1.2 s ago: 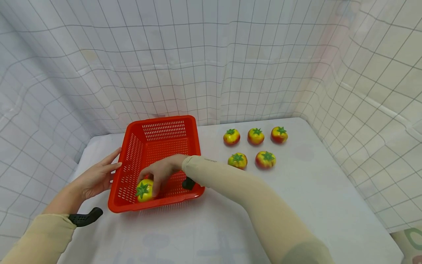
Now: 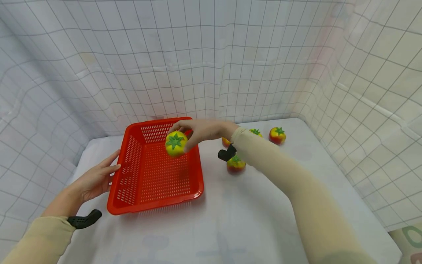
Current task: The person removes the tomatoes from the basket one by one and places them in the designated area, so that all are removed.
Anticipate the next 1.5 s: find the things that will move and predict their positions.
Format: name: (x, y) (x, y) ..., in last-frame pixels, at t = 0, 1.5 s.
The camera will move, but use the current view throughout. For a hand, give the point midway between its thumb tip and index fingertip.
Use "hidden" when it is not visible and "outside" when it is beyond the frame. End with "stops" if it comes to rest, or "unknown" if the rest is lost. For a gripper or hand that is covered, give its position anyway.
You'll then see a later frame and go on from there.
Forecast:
yellow-red tomato with green stem: (176, 144) (272, 140)
right hand: (171, 143) (265, 140)

